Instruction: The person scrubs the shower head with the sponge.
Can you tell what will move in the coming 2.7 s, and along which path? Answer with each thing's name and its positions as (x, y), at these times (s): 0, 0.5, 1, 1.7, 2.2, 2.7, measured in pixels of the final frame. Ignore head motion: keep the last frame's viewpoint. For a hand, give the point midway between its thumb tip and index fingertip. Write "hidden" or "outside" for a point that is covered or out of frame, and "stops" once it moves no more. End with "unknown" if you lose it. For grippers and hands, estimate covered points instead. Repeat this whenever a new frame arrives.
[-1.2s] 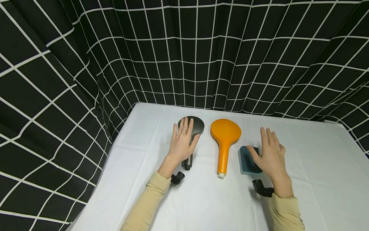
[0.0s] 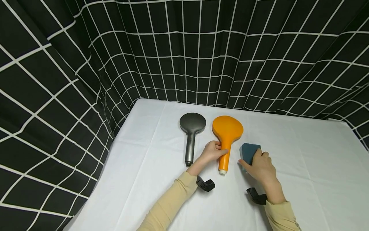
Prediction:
orange shower head: (227, 137) (226, 139) (230, 129) (233, 125) (234, 123) (237, 122)
blue sponge: (250, 156) (251, 156) (242, 130) (246, 98) (251, 92) (218, 118)
left hand: (228, 148) (231, 152) (233, 147) (235, 144) stops
right hand: (254, 156) (256, 156) (244, 134) (246, 103) (249, 98) (226, 122)

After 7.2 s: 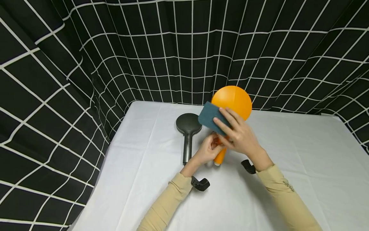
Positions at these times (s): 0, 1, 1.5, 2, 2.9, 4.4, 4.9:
orange shower head: (229, 116) (224, 122) (225, 122) (220, 118) (229, 115) (237, 124) (238, 121)
blue sponge: hidden (251, 96) (248, 101) (235, 116) (259, 105) (266, 104) (268, 108)
left hand: (230, 139) (226, 137) (227, 139) (224, 136) (223, 134) stops

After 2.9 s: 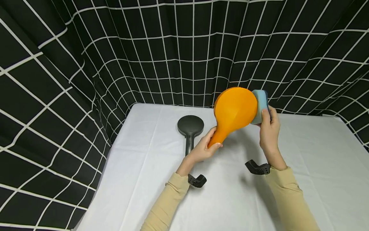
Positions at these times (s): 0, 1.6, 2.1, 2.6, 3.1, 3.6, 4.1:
orange shower head: (230, 117) (239, 126) (240, 122) (236, 120) (236, 121) (232, 121) (227, 119)
blue sponge: (260, 107) (267, 105) (269, 110) (228, 120) (230, 121) (268, 104) (244, 113)
right hand: (266, 106) (271, 103) (277, 104) (234, 124) (232, 125) (269, 106) (245, 122)

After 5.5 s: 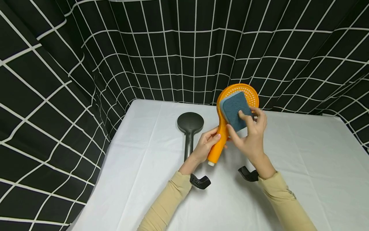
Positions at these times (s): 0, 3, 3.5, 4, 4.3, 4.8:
orange shower head: (228, 117) hidden (224, 112) (218, 113) (221, 114) (218, 111)
blue sponge: (236, 111) (213, 145) (229, 124) (217, 139) (233, 120) (214, 143)
right hand: (240, 118) (220, 153) (230, 136) (223, 148) (233, 132) (220, 151)

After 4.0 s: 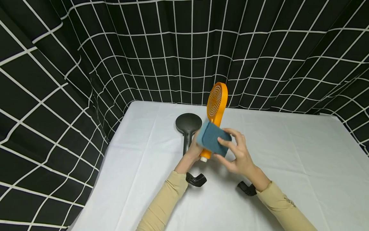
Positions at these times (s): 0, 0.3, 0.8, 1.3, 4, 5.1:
blue sponge: (214, 139) (230, 120) (212, 142) (206, 153) (219, 125) (213, 147)
right hand: (221, 148) (230, 132) (218, 151) (214, 160) (224, 135) (219, 153)

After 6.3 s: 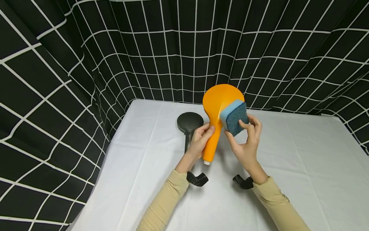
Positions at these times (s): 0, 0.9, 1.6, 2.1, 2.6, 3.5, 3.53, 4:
orange shower head: (219, 114) (222, 115) (223, 127) (223, 132) stops
blue sponge: (235, 117) (222, 134) (247, 144) (243, 153) stops
left hand: (220, 127) (220, 128) (226, 133) (228, 137) (227, 141) (199, 129) (196, 129) (193, 139)
right hand: (233, 130) (226, 145) (250, 149) (247, 155) (244, 157) (248, 148) (248, 148) (243, 153)

